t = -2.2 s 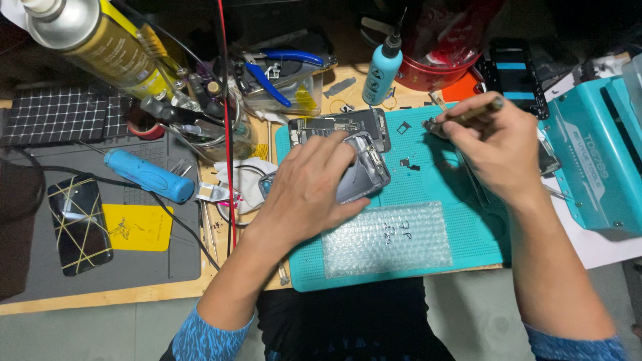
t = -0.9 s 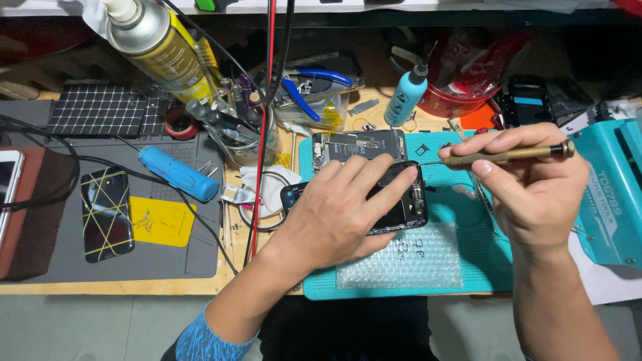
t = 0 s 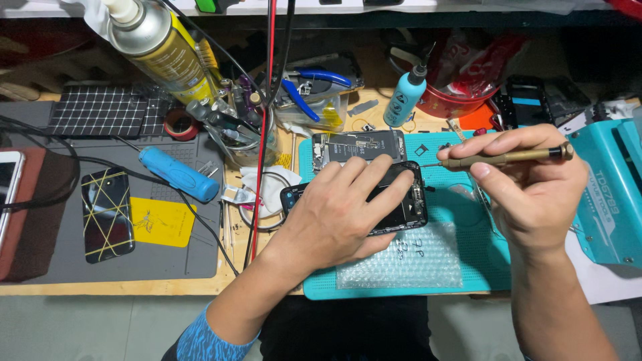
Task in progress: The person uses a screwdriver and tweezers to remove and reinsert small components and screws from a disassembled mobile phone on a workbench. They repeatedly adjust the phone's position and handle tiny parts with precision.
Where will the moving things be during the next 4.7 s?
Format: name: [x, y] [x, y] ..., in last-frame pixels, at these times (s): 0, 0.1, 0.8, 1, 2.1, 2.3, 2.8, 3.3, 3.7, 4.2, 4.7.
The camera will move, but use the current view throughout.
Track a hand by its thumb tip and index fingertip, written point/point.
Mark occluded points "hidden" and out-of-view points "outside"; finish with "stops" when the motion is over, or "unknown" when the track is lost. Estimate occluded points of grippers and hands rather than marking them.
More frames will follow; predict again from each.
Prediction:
bronze precision screwdriver: [502, 158] [502, 158] [494, 158] [494, 158] [483, 157] [481, 157] [479, 159] [479, 158] [476, 159] [471, 162] [459, 165]
left hand: [388, 240]/[408, 174] [387, 241]/[408, 174] [387, 241]/[410, 173] [386, 241]/[410, 174] [385, 228]/[406, 164] stops
right hand: [476, 165]/[493, 152] [476, 165]/[494, 152] [472, 165]/[486, 152] [473, 164]/[486, 153] [452, 159]/[471, 145] [450, 160]/[468, 141] [450, 161]/[465, 142] [449, 161]/[464, 142] [445, 162]/[461, 143] [441, 164]/[456, 145] [431, 163]/[473, 119]

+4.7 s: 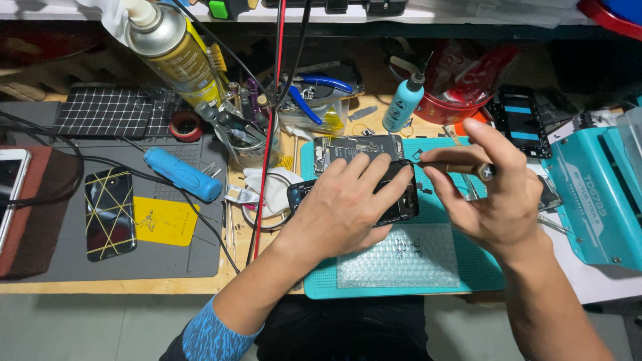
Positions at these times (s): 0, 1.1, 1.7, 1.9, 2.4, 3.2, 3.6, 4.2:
black phone rear housing: [354, 197] [350, 184] [347, 178] [348, 178] [348, 178] [350, 177] [351, 170] [384, 158]
bronze precision screwdriver: [455, 167] [442, 138] [438, 134] [437, 133] [437, 131] [435, 129] [498, 103] [458, 130]
left hand: [384, 230]/[407, 169] [381, 218]/[396, 155] [380, 211]/[391, 151] [381, 211]/[390, 152] [382, 211]/[391, 148] [386, 205]/[391, 148] [384, 188]/[386, 133] [403, 164]/[367, 100]
right hand: [429, 166]/[469, 123] [423, 143]/[437, 101] [417, 136]/[425, 98] [415, 138]/[424, 96] [415, 136]/[427, 92] [419, 132]/[422, 93] [463, 120]/[467, 92] [429, 136]/[425, 126]

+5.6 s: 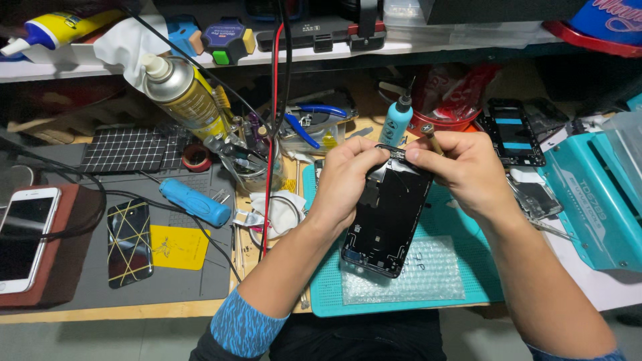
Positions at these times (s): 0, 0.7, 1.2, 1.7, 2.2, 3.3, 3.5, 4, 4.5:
black phone rear housing: [386, 213] [403, 220] [408, 221] [400, 209] [397, 212] [403, 220] stops
bronze precision screwdriver: [435, 146] [439, 145] [446, 138] [452, 145] [455, 155] [449, 168] [452, 167] [453, 169] [450, 164]
left hand: [385, 151]/[388, 152] [386, 155]/[384, 156] [385, 155]/[383, 156] [381, 153]/[374, 155] [401, 167]/[398, 145] [398, 168]/[398, 157] [399, 169]/[399, 157] [397, 173]/[398, 160] [402, 174]/[404, 159]
right hand: [413, 155]/[408, 154] [422, 150]/[411, 152] [432, 143]/[418, 149] [437, 146]/[430, 161] [422, 164]/[426, 157] [419, 171]/[419, 162] [421, 171]/[421, 164] [422, 173]/[422, 162] [417, 170]/[416, 158]

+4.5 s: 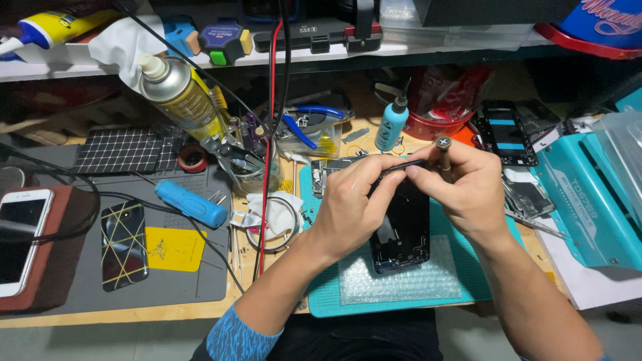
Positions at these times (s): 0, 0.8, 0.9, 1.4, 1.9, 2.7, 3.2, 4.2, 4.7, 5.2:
black phone rear housing: [400, 219] [400, 217] [400, 217] [403, 220] [403, 222] [399, 217] [398, 214] [391, 219] [380, 220] [385, 169]
bronze precision screwdriver: [445, 164] [450, 165] [449, 165] [448, 163] [450, 164] [448, 168] [453, 168] [450, 179] [443, 169] [457, 148]
left hand: [398, 174]/[399, 160] [399, 174]/[402, 160] [399, 174]/[402, 160] [397, 173]/[399, 160] [397, 173]/[397, 160] [393, 168]/[393, 157] [395, 174]/[391, 157] [384, 173]/[384, 159] [386, 174]/[389, 158] [397, 179]/[391, 123]
right hand: [412, 171]/[412, 158] [414, 170]/[415, 159] [415, 171]/[416, 160] [425, 172]/[416, 159] [417, 171]/[416, 159] [419, 168]/[414, 158] [423, 162]/[419, 153] [418, 175]/[417, 166] [418, 175]/[416, 170] [445, 143]/[440, 157]

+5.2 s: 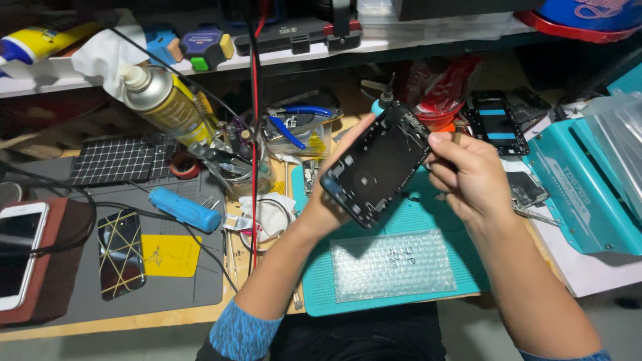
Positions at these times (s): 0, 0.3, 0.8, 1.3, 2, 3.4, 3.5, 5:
black phone rear housing: [377, 165] [360, 171] [332, 145] [337, 140] [338, 135] [336, 140] stops
bronze precision screwdriver: [448, 140] [445, 148] [470, 157] [459, 156] [440, 164] [466, 169] [469, 171] [436, 178]
left hand: [389, 175]/[379, 119] [415, 182]/[380, 112] [378, 171]/[369, 129] [377, 164]/[378, 131] [377, 160]/[370, 129] [366, 157]/[370, 136] [366, 157]/[371, 137] [364, 158]/[371, 141]
right hand: [436, 136]/[432, 151] [430, 145]/[422, 160] [465, 141]/[450, 158] [441, 165]/[443, 154] [423, 174]/[424, 161] [449, 179]/[452, 170] [450, 180]/[452, 171] [414, 195]/[430, 189]

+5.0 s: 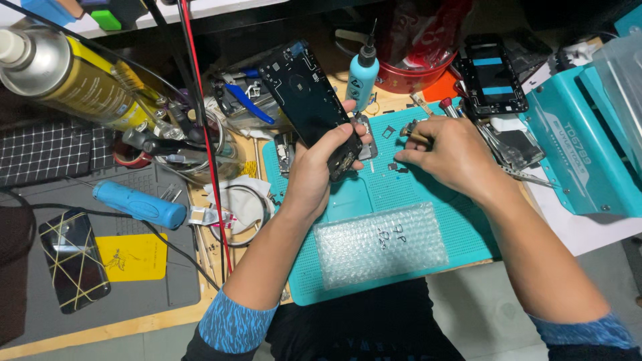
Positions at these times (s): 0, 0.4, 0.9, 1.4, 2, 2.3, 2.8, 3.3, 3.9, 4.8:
black phone rear housing: [311, 105] [313, 107] [313, 109] [314, 108] [312, 108] [314, 110] [313, 108] [307, 120] [300, 112] [309, 115]
bronze precision screwdriver: [423, 139] [436, 130] [434, 130] [439, 125] [431, 125] [443, 143] [458, 130] [436, 152] [419, 145] [425, 138]
tiny black phone component: [403, 170] [403, 170] [403, 170] [403, 170] [403, 170] [403, 170] [403, 170] [403, 170] [400, 152] [402, 151]
left hand: [344, 125]/[351, 103] [347, 126]/[353, 104] [348, 126]/[353, 105] [347, 127]/[353, 105] [345, 126]/[353, 105] [347, 128]/[354, 106] [347, 127]/[355, 105] [342, 138]/[349, 113] [336, 131]/[344, 106] [339, 133]/[349, 110]
right hand: [400, 159]/[417, 151] [415, 149]/[434, 146] [412, 150]/[433, 145] [413, 144]/[432, 141] [412, 136]/[422, 132] [435, 152]/[433, 148] [444, 138]/[442, 138] [423, 163]/[428, 161] [406, 159]/[420, 158] [406, 149]/[424, 155]

